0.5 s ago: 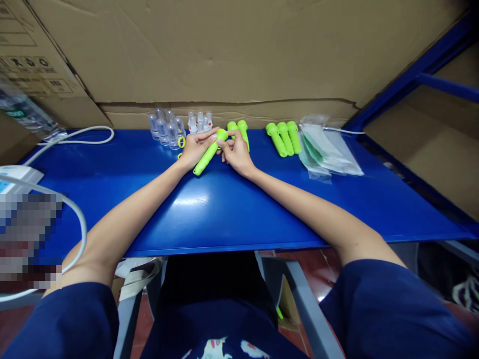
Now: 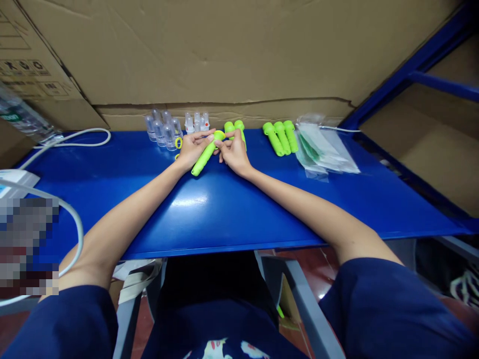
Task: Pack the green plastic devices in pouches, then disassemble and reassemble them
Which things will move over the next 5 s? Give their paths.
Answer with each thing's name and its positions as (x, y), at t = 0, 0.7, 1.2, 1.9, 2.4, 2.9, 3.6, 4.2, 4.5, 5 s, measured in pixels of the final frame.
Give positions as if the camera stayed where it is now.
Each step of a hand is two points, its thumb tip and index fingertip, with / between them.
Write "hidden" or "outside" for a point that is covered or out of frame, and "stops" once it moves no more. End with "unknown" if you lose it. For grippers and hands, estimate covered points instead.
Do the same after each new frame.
green plastic flashlight-shaped device: (207, 155) (209, 153) (210, 151) (217, 156) (220, 156) (223, 153) stops
right hand: (214, 136)/(222, 133) (213, 138)/(221, 135) (214, 134)/(220, 131) (212, 137)/(214, 127) (215, 133)/(216, 129) (221, 127)/(217, 128) (209, 143)/(221, 130) (210, 143)/(224, 131) (210, 144)/(223, 130) (209, 147)/(224, 135)

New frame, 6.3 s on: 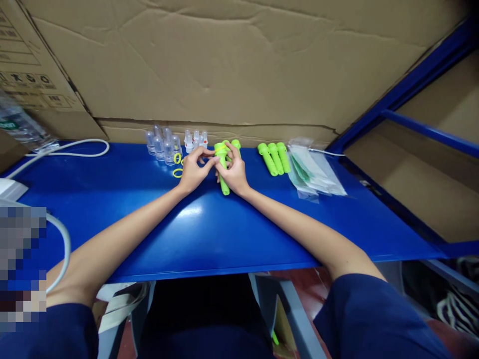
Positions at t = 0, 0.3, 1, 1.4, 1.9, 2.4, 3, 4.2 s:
left hand: (221, 157)/(214, 156) (221, 157)/(212, 151) (221, 156)/(222, 157) (213, 145)/(214, 163) (212, 146)/(210, 162) (212, 150)/(204, 146) (221, 155)/(211, 151) (223, 156)/(213, 151)
right hand: (212, 158)/(223, 140) (211, 157)/(221, 145) (211, 156)/(225, 139) (208, 162)/(217, 149) (207, 164)/(212, 148) (207, 163)/(214, 145) stops

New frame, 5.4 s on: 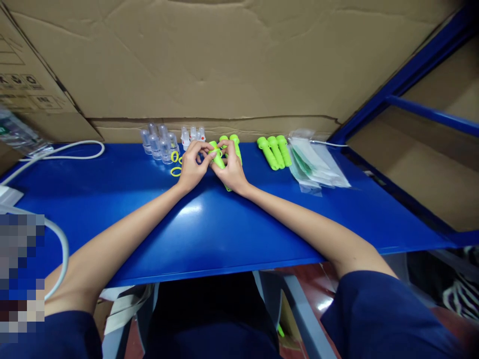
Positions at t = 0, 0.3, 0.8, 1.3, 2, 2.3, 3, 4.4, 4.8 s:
green plastic flashlight-shaped device: (221, 166) (221, 165) (220, 164) (221, 162) (220, 166) (218, 167) (217, 166) (257, 132) (252, 139)
yellow rubber ring: (213, 146) (213, 145) (212, 144) (214, 142) (214, 142) (213, 144) (214, 143) (261, 112) (257, 123)
right hand: (209, 158)/(214, 145) (210, 156)/(216, 146) (210, 156)/(216, 146) (207, 155)/(219, 144) (207, 154)/(221, 147) (207, 154)/(220, 148) (208, 154)/(217, 146) (249, 132)/(256, 113) (244, 148)/(254, 120)

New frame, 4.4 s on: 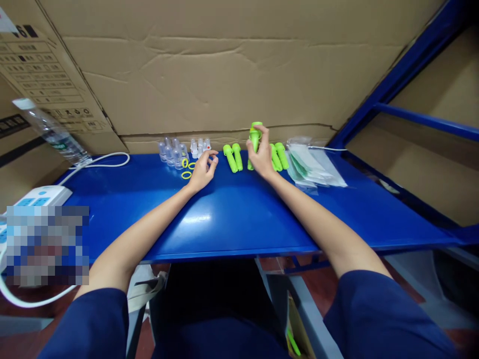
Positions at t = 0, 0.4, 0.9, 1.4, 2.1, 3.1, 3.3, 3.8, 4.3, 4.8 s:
green plastic flashlight-shaped device: (254, 141) (252, 147) (249, 152) (243, 158) stops
green plastic flashlight-shaped device: (267, 158) (267, 158) (267, 158) (267, 158) (267, 158) (258, 157) (259, 159) (237, 156) (219, 171) (223, 168)
yellow rubber ring: (257, 125) (256, 134) (250, 140) (242, 148) stops
yellow rubber ring: (192, 166) (192, 166) (192, 166) (192, 166) hidden hidden hidden (201, 155) (204, 160) (210, 156)
left hand: (218, 158)/(218, 155) (221, 162)/(222, 160) (222, 165)/(225, 163) (220, 167)/(224, 166) (199, 166)/(200, 162) (203, 167)/(202, 167) (203, 164)/(202, 164) (195, 149)/(199, 155) (207, 157)/(208, 161) (210, 154)/(215, 158)
right hand: (247, 141)/(253, 126) (245, 155)/(253, 131) (243, 155)/(247, 144) (245, 149)/(243, 152) (265, 140)/(265, 139) (252, 157)/(257, 150) (254, 158)/(259, 153) (231, 157)/(233, 142) (217, 175)/(212, 160) (218, 172)/(215, 157)

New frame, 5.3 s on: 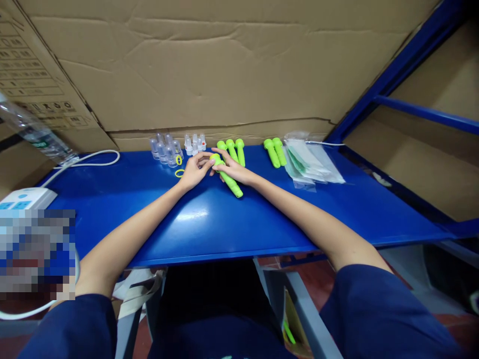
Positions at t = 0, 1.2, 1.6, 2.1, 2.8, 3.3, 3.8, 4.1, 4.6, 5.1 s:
right hand: (212, 166)/(209, 151) (208, 165)/(211, 156) (208, 163)/(213, 156) (208, 163)/(215, 159) (209, 162)/(220, 159) (212, 160)/(221, 158) (212, 161)/(218, 158) (211, 162)/(221, 160) (211, 160)/(220, 156) (211, 159)/(212, 154)

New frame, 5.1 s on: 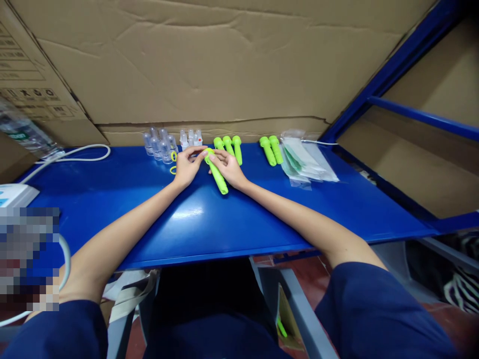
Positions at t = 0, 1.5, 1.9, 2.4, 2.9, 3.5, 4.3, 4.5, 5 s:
right hand: (208, 155)/(208, 151) (207, 164)/(212, 150) (207, 166)/(207, 149) (207, 166)/(207, 149) (208, 167)/(208, 151) (208, 168)/(208, 152) (208, 162)/(214, 146) stops

